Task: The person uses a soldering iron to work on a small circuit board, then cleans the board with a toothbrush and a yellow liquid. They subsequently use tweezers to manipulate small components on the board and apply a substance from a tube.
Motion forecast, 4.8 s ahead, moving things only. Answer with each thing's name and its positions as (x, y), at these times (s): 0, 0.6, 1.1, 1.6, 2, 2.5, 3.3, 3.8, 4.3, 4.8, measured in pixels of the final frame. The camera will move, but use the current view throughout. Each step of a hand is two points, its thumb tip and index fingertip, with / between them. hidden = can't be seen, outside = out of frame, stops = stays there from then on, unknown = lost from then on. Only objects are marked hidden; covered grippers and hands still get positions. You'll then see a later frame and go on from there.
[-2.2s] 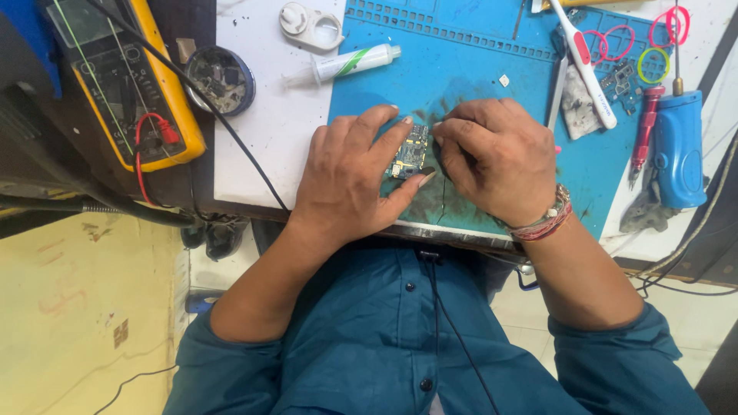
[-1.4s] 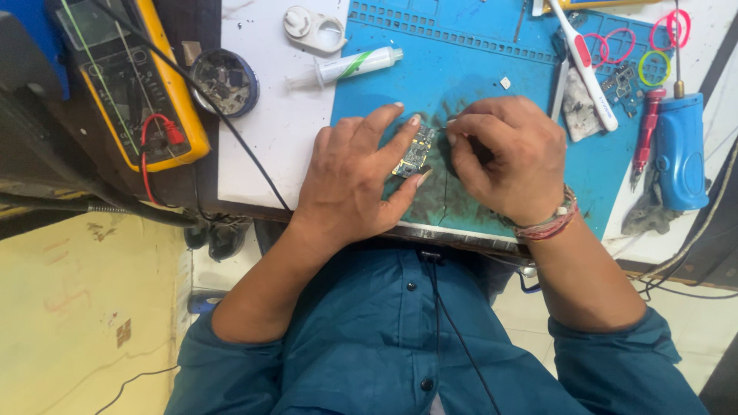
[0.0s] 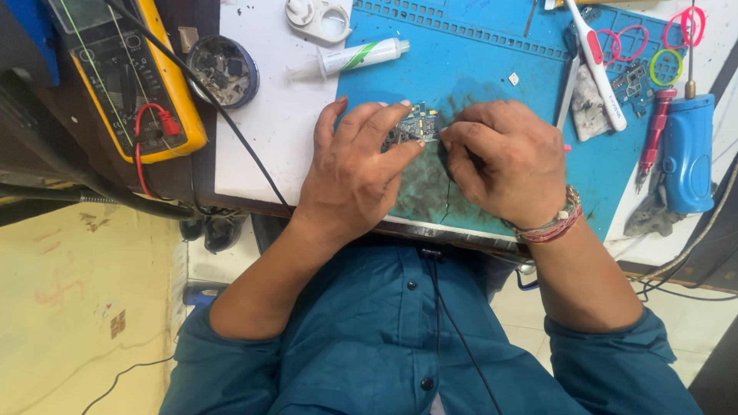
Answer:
stained white cloth: (589, 106) (589, 106) (589, 106) (589, 106) (590, 94) (446, 200) (390, 173) (410, 207) (395, 172) (395, 170)
metal tweezers: (567, 95) (567, 95) (567, 95) (567, 95) (567, 95) (567, 95) (571, 96) (483, 201) (450, 212) (438, 220)
left hand: (398, 164)/(416, 144) (401, 163)/(417, 146) (399, 166)/(416, 148) (400, 161)/(409, 132) (409, 164)/(408, 125) (433, 234)/(429, 159) (375, 158)/(385, 135) (407, 186)/(424, 170) (353, 135)/(377, 137) (352, 131)/(378, 136)
right hand: (453, 143)/(448, 134) (451, 144)/(447, 136) (489, 106)/(488, 104) (625, 68)/(640, 51) (587, 107)/(607, 114) (464, 203)/(465, 192) (574, 107)/(581, 107) (480, 186)/(481, 163) (454, 209)/(452, 192) (442, 217)/(432, 198)

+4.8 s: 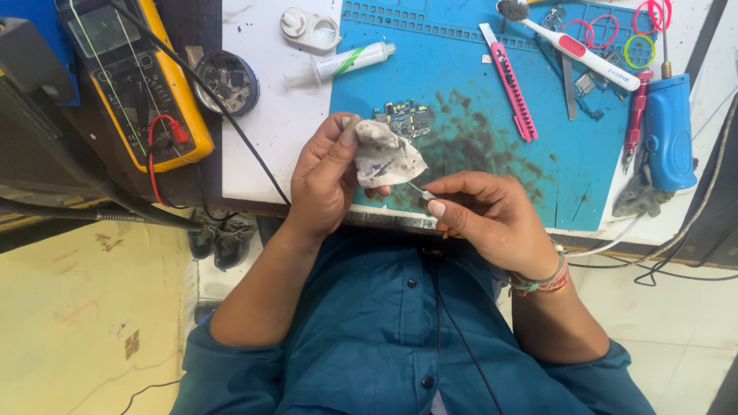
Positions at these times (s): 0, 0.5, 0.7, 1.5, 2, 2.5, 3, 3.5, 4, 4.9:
stained white cloth: (386, 154) (391, 155) (390, 154) (395, 154) hidden hidden hidden (446, 153) (484, 189) (515, 149)
metal tweezers: (429, 197) (425, 187) (426, 195) (431, 184) (442, 196) (438, 196) (437, 186) (458, 169) (478, 200) hidden
left hand: (347, 130)/(371, 133) (353, 134)/(377, 138) (349, 136)/(372, 134) (362, 142)/(381, 131) (425, 198)/(433, 188) (423, 199)/(426, 192) (427, 184)/(431, 172) (458, 164)/(462, 133) (471, 197)/(498, 152) (485, 171)/(506, 142)
right hand: (437, 209)/(427, 193) (431, 200)/(423, 184) (432, 207)/(424, 191) (437, 196)/(431, 184) (452, 198)/(454, 190) (442, 205)/(451, 186) (434, 186)/(447, 178) (504, 176)/(516, 136) (498, 176)/(505, 164) (501, 173)/(500, 151)

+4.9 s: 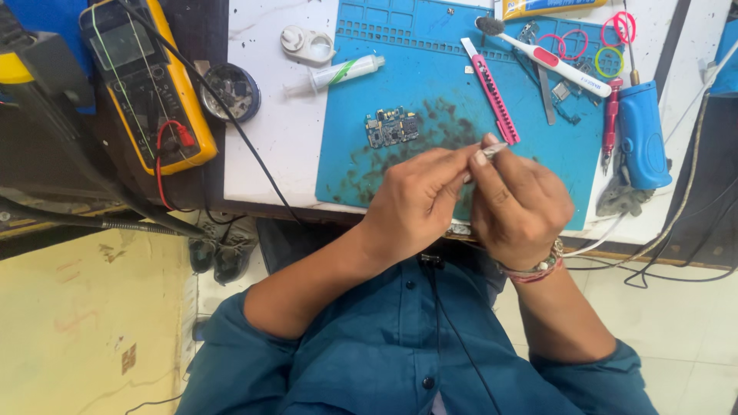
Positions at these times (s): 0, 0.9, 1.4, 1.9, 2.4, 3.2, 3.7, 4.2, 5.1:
small circuit board: (392, 128) (392, 128) (392, 128) (392, 128) (392, 128) (392, 128) (392, 128) (392, 128) (404, 140)
stained white cloth: (490, 152) (417, 200) (524, 127) (527, 131) (509, 134) (504, 134) (511, 128) (503, 136) (442, 147)
metal tweezers: hidden (418, 242) (564, 134) (565, 136) (557, 138) (554, 137) (558, 143) (546, 158) (483, 153)
yellow squeeze bottle: hidden hidden hidden outside (424, 87) (430, 86) (457, 4) hidden hidden
left hand: (464, 174)/(481, 146) (413, 250)/(416, 207) outside (482, 13)/outside (398, 89)/(417, 68) (408, 88)/(422, 69) (453, 34)/outside unknown
right hand: (482, 177)/(477, 154) (427, 210)/(414, 183) (541, 125)/(524, 119) (537, 130)/(522, 123) (519, 132)/(506, 125) (508, 132)/(498, 124) (518, 130)/(506, 119) (497, 136)/(493, 122) (424, 146)/(425, 140)

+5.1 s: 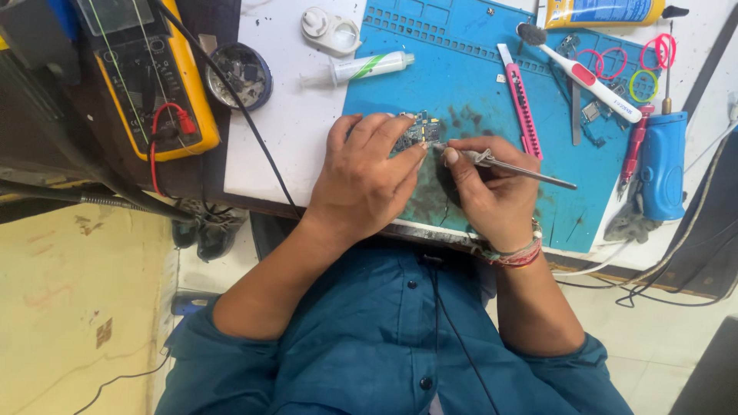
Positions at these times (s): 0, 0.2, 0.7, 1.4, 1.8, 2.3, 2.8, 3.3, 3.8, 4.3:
metal tweezers: (512, 168) (512, 169) (506, 173) (503, 186) stops

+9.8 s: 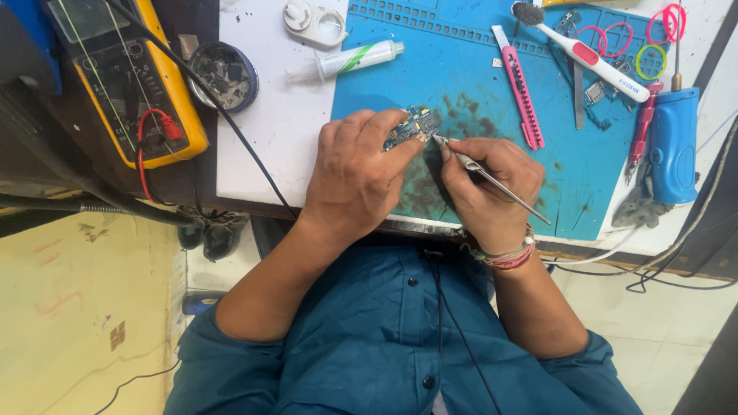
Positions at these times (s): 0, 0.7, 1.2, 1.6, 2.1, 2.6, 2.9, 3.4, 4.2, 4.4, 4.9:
small circuit board: (412, 128) (411, 129) (411, 129) (411, 128) (412, 130) (413, 145) (424, 149) (414, 143) (411, 139) stops
stained white cloth: (460, 158) (465, 159) (461, 158) (461, 158) (473, 157) (473, 149) (471, 142) (449, 147) (443, 146) stops
metal tweezers: (495, 182) (502, 184) (495, 183) (494, 182) (507, 184) (508, 177) (509, 164) (483, 167) (473, 170) (474, 165) (478, 163)
left hand: (400, 164)/(420, 138) (398, 164)/(420, 138) (399, 161)/(420, 138) (399, 161)/(420, 138) (404, 163)/(419, 136) (425, 183)/(409, 117) (431, 184)/(420, 139) (430, 180)/(421, 137) stops
right hand: (446, 150)/(455, 144) (452, 150)/(461, 145) (448, 151)/(457, 145) (448, 150)/(457, 144) (458, 146)/(469, 141) (460, 145)/(470, 137) (455, 145)/(461, 134) (439, 141)/(448, 133) (432, 141)/(443, 133) stops

